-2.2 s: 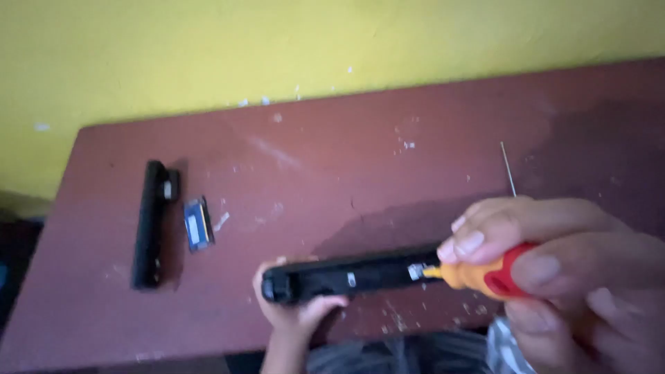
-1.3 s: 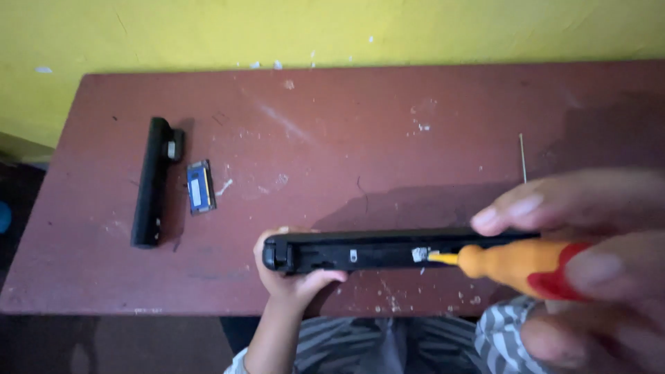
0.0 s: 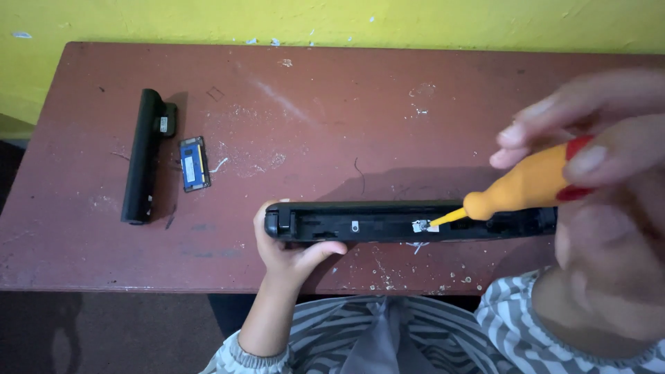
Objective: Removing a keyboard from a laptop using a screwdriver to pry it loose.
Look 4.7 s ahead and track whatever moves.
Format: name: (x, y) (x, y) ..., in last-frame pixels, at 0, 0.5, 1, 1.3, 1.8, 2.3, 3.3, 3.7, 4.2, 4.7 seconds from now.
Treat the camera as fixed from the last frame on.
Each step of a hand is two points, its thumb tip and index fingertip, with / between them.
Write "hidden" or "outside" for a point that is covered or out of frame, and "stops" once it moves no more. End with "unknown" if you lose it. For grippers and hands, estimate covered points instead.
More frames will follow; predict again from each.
black laptop: (414, 221) (415, 219) (415, 218) (414, 218) (414, 216) (412, 216) (405, 199) (380, 173) (377, 177) (377, 183)
yellow and red screwdriver: (516, 187) (501, 174) (499, 157) (502, 163) (551, 143) hidden hidden (548, 195) (485, 223) (457, 236)
left hand: (341, 251)/(286, 207) (342, 251)/(285, 206) (342, 248)/(286, 204) (342, 247)/(285, 205) (341, 247)/(284, 203) (341, 245)/(284, 203) (339, 220)/(287, 168) (333, 160)/(289, 148) (331, 161)/(289, 165) (356, 185)/(323, 142)
right hand: (572, 203)/(583, 167) (503, 181)/(562, 141) (532, 168)/(543, 110) (526, 161)/(538, 108) (661, 137)/(601, 75) (458, 216)/(436, 217) (578, 117)/(568, 114) (523, 170)/(528, 176) (465, 208)/(463, 214) (432, 224)/(432, 227)

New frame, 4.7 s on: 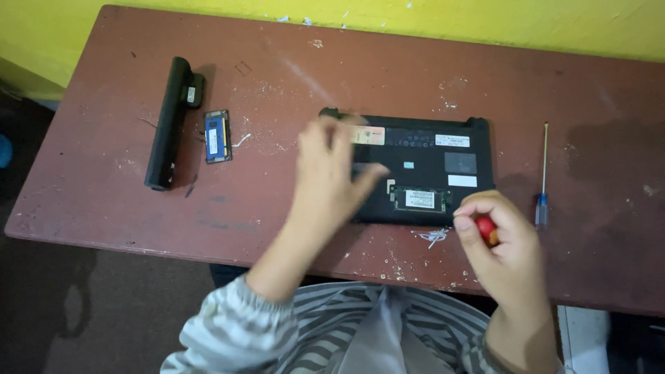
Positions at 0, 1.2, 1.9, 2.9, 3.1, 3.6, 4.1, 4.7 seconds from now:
black laptop: (407, 168) (407, 168) (407, 168) (407, 168) (406, 169) (442, 167) (461, 165) (459, 158)
yellow and red screwdriver: (486, 230) (506, 243) (595, 295) (551, 239) (505, 211) (598, 234) (566, 129) (510, 98)
left hand: (384, 170)/(356, 122) (228, 146)/(229, 138) (182, 120)/(184, 124) (332, 150)/(302, 127) (367, 156)/(320, 119) (372, 176)/(316, 109) (385, 191)/(335, 129) (388, 190)/(341, 128)
right hand: (461, 215)/(460, 219) (480, 235)/(469, 227) (592, 258)/(581, 254) (528, 224)/(522, 207) (480, 210)/(479, 193) (572, 223)/(596, 195) (595, 133)/(576, 101) (545, 70)/(541, 53)

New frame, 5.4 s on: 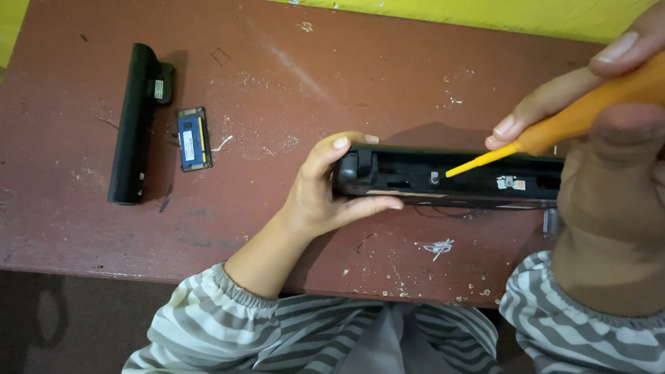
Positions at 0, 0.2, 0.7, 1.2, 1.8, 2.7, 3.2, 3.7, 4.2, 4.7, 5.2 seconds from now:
yellow and red screwdriver: (566, 125) (566, 125) (568, 125) (572, 90) (554, 117) (569, 91) (572, 87) (538, 92) (565, 80) (548, 82) (542, 79)
right hand: (644, 100)/(605, 59) (646, 106)/(606, 62) (639, 111)/(608, 60) (629, 101)/(636, 34) (568, 95)/(608, 46) (606, 87)/(603, 15) (642, 69)/outside (574, 53)/outside (628, 84)/(568, 35) (581, 60)/outside (554, 56)/(633, 21)

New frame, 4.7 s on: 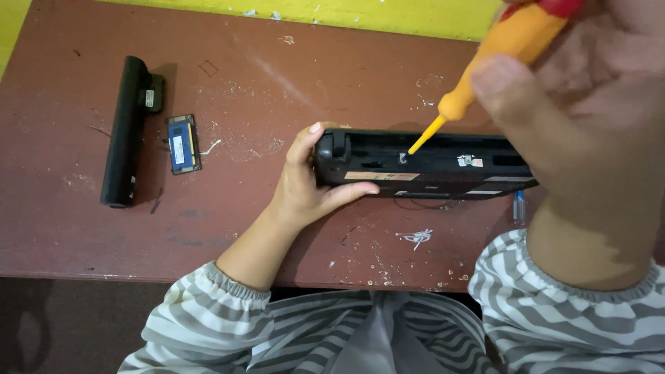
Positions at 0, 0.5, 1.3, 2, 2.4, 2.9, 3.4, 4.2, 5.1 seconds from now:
black laptop: (446, 166) (446, 165) (441, 163) (408, 130) (405, 131) (412, 136) stops
yellow and red screwdriver: (483, 68) (479, 66) (596, 148) (576, 207) (550, 253) (535, 253) (454, 272) (526, 251) (558, 222)
left hand: (372, 191)/(318, 131) (372, 190)/(318, 130) (371, 185)/(341, 162) (362, 120)/(322, 62) (361, 113)/(327, 68) (371, 115)/(334, 80) (427, 260)/(432, 256) (174, 136)/(170, 127) (244, 115)/(232, 94)
right hand: (504, 48)/outside (486, 47)/(539, 16) (440, 144)/(422, 159) (542, 190)/(544, 182) (529, 242)/(529, 239) (517, 240)/(517, 237) (428, 259)/(430, 259) (487, 238)/(507, 229) (532, 208)/(539, 196)

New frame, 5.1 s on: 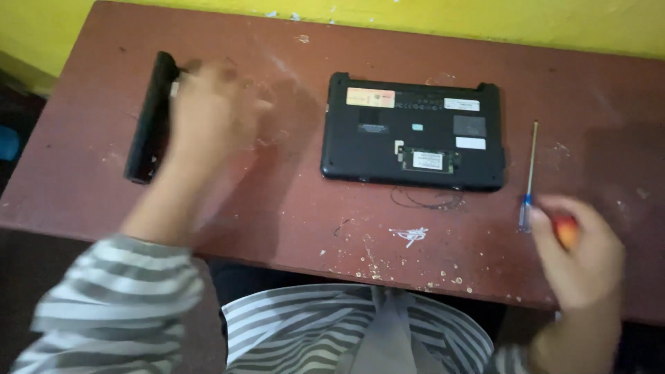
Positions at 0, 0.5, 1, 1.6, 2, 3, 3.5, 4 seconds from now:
black laptop: (414, 132) (407, 121) (413, 119) (412, 162) (415, 163) stops
yellow and red screwdriver: (565, 231) (497, 171) (644, 233) (652, 235) (614, 226) (629, 249) (633, 223) (621, 202)
left hand: (253, 105)/(245, 85) (364, 119)/(317, 74) (348, 136)/(312, 81) (334, 176)/(307, 123) (337, 179)/(308, 127) (342, 174)/(309, 127) stops
right hand: (537, 213)/(547, 201) (458, 169)/(496, 142) (594, 190)/(595, 162) outside/(637, 242) (655, 252)/outside outside outside outside/(646, 192)

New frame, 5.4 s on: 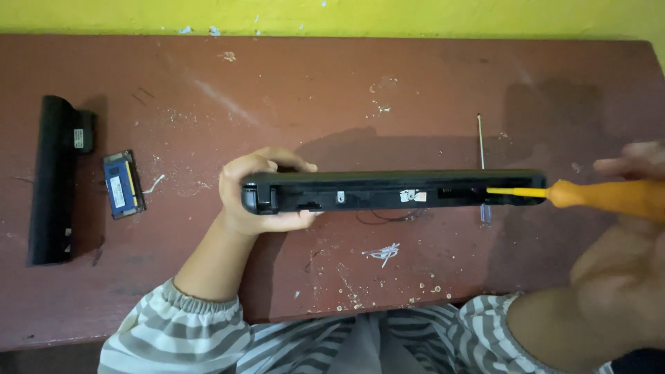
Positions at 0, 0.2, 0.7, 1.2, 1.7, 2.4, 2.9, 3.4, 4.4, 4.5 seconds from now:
yellow and red screwdriver: (597, 196) (596, 197) (602, 208) (607, 208) (604, 208) (609, 226) (614, 220) (620, 222) (608, 229) (609, 230)
right hand: outside/(638, 172) (636, 211)/(624, 216) outside/(643, 199) outside/(660, 241) outside/(652, 199) (662, 270)/outside outside outside (644, 264)/outside (637, 241)/outside

